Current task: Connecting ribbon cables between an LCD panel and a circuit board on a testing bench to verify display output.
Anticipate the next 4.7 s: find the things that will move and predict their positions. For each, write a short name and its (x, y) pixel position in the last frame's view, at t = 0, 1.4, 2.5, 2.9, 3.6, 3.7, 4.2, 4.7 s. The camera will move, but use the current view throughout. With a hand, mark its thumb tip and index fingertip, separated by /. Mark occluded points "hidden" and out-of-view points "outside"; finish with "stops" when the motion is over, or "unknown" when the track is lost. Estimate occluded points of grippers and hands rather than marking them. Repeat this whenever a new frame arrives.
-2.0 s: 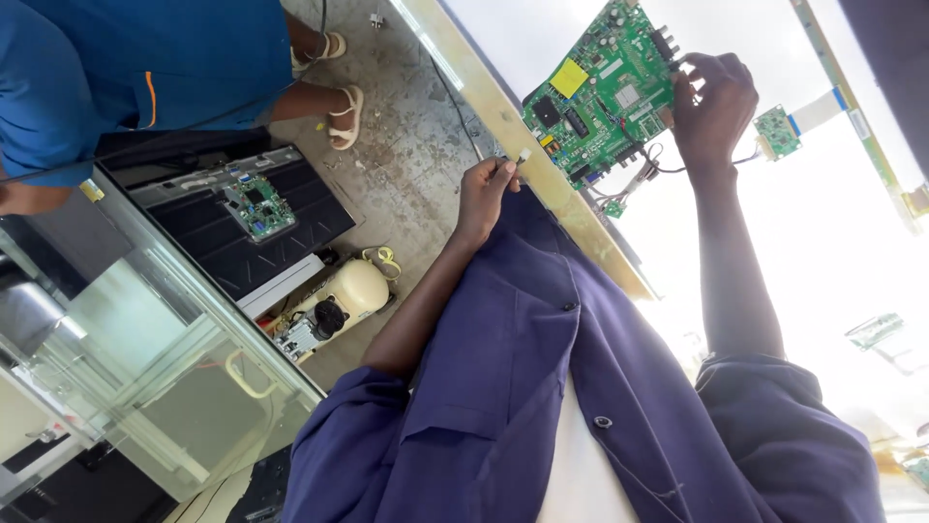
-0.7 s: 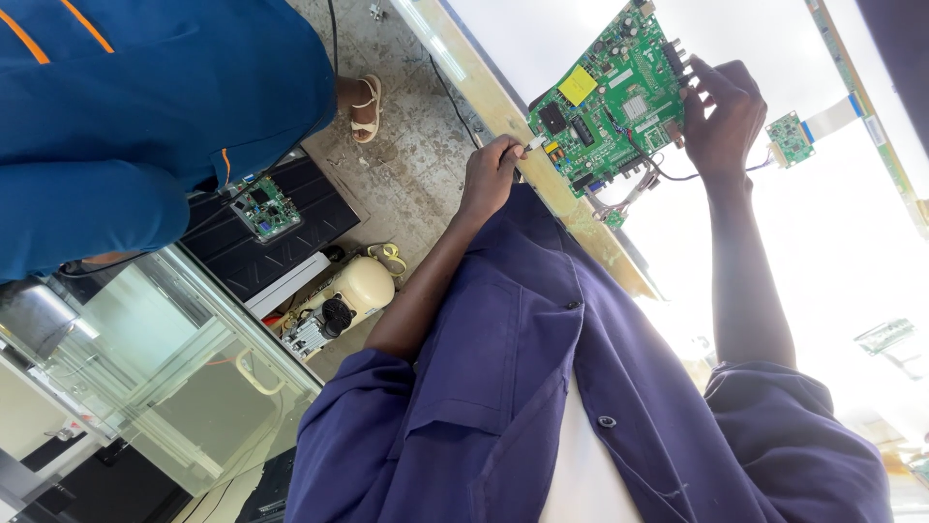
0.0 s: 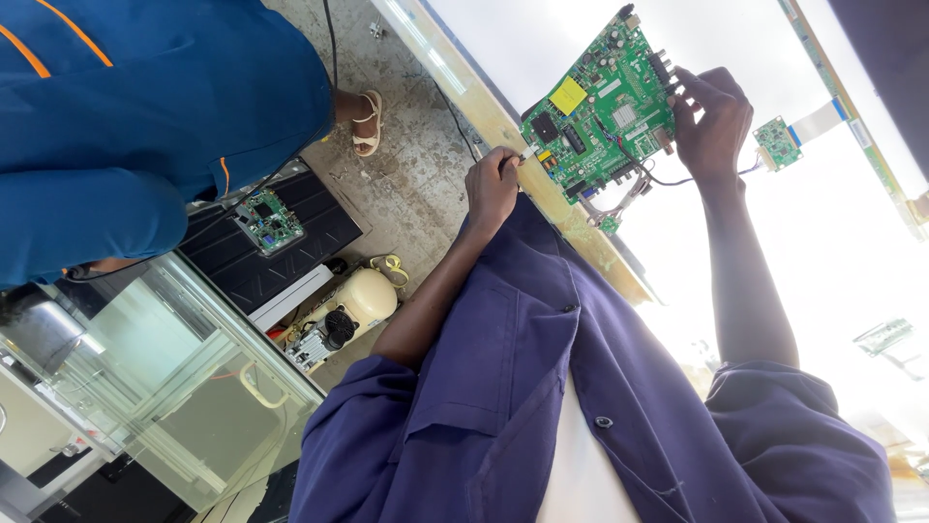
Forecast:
left hand: (513, 158)/(522, 164) (514, 162)/(523, 167) (521, 155)/(525, 160) (522, 158)/(526, 154) (579, 206)/(595, 191) (594, 228)/(613, 217) (606, 227)/(619, 219) (597, 227)/(602, 211)
right hand: (680, 94)/(674, 69) (675, 93)/(672, 68) (675, 89)/(672, 72) (690, 104)/(704, 62) (608, 235)/(621, 228) (612, 241)/(625, 234) (636, 222)/(624, 236) (604, 222)/(609, 217)

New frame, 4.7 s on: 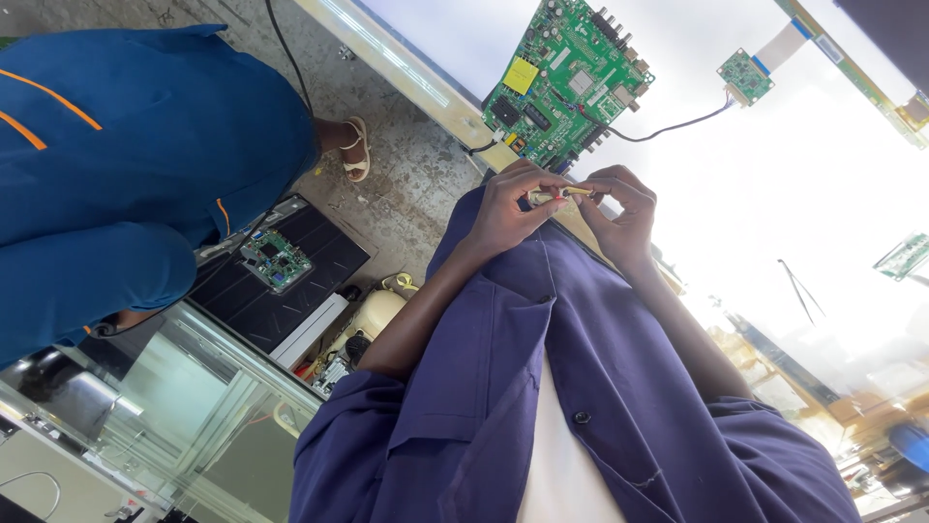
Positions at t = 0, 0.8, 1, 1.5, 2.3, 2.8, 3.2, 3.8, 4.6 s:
left hand: (566, 199)/(567, 182) (558, 193)/(565, 182) (559, 195)/(566, 183) (560, 194)/(565, 182) (560, 194)/(567, 182) (558, 195)/(563, 195) (559, 198)/(561, 201) stops
right hand: (574, 193)/(579, 188) (568, 191)/(576, 190) (567, 192)/(576, 191) (565, 191)/(575, 191) (568, 191)/(577, 193) (594, 210)/(577, 217) (580, 208)/(579, 220) stops

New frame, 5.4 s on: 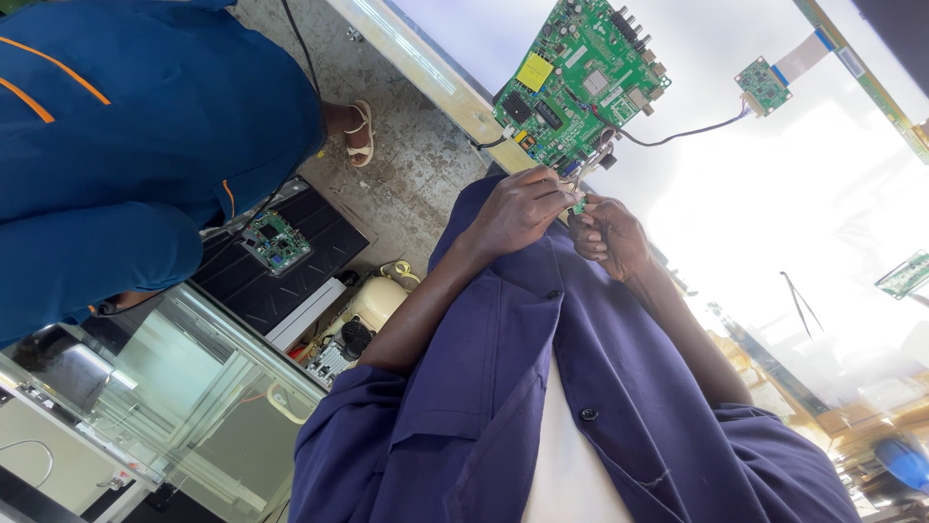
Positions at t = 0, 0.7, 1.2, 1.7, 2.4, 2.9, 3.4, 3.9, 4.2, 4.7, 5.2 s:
small green button board with wire bundle: (578, 206) (596, 213) (602, 207) stops
left hand: (570, 200)/(570, 204) (601, 220)/(592, 218) (668, 72)/(685, 62) outside outside outside outside stops
right hand: (584, 207)/(587, 219) (587, 208)/(588, 225) (891, 123)/(886, 116) outside outside outside outside outside outside outside (925, 121)/outside

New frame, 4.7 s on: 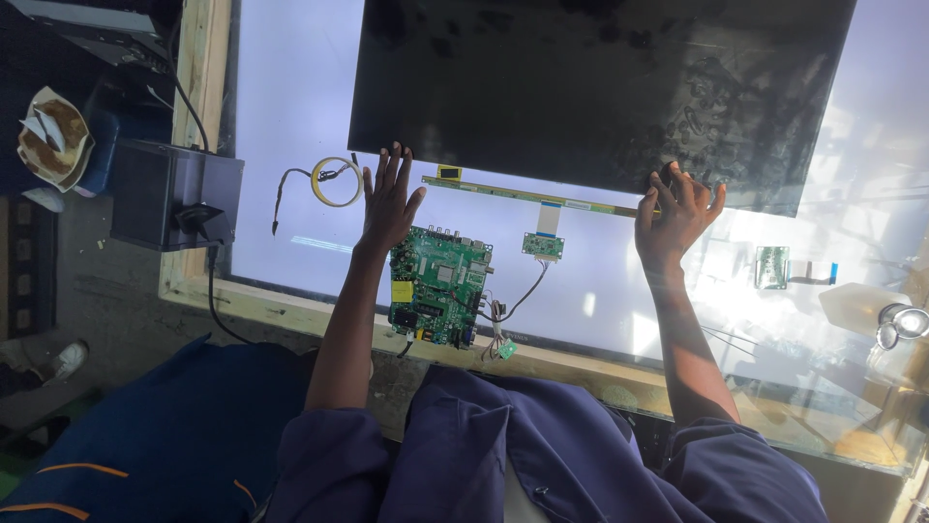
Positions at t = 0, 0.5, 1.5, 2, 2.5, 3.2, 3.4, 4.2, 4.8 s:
left hand: (424, 187)/(411, 149) (424, 187)/(410, 150) (425, 187)/(409, 151) (425, 189)/(409, 152) (425, 188)/(409, 151) (424, 186)/(409, 151) (425, 187)/(409, 150) (425, 186)/(410, 151) (512, 196)/(503, 197)
right hand: (653, 189)/(650, 177) (651, 190)/(649, 177) (652, 192)/(651, 177) (653, 192)/(651, 177) (652, 192)/(651, 176) (651, 193)/(650, 176) (651, 192)/(651, 176) (650, 194)/(649, 177) (568, 205)/(587, 210)

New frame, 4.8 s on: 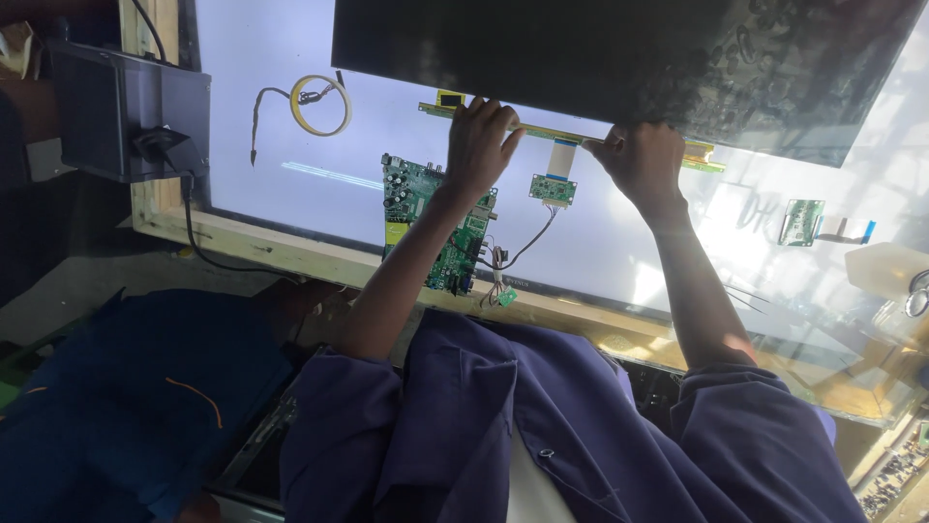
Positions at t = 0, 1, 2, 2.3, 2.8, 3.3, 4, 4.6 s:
left hand: (522, 129)/(512, 130) (554, 132)/(550, 123) (560, 136)/(548, 127) (556, 130)/(546, 125) (555, 137)/(545, 131) (552, 189)/(527, 191) (556, 199)/(535, 193) (544, 200)/(534, 205)
right hand: (586, 141)/(607, 148) (576, 132)/(595, 133) (581, 137)/(601, 143) (580, 133)/(601, 140) (582, 133)/(599, 136) (568, 180)/(597, 187) (547, 204)/(600, 216) (549, 204)/(596, 216)

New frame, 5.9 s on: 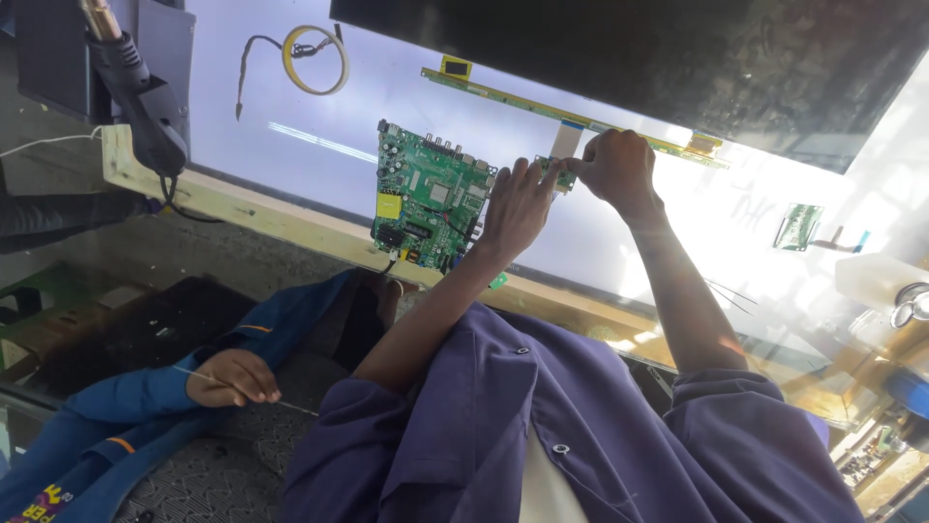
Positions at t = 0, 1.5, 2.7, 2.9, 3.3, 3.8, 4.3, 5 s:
left hand: (547, 191)/(555, 164) (548, 196)/(566, 163) (557, 158)/(571, 127) (563, 158)/(570, 135) (569, 153)/(569, 136) (564, 128)/(569, 128) (568, 108)/(569, 104) (580, 94)/(582, 93)
right hand: (569, 159)/(586, 172) (578, 160)/(594, 176) (593, 124)/(609, 140) (595, 123)/(610, 136) (595, 118)/(611, 137) (597, 120)/(614, 138) (594, 120)/(611, 131) (599, 120)/(608, 125)

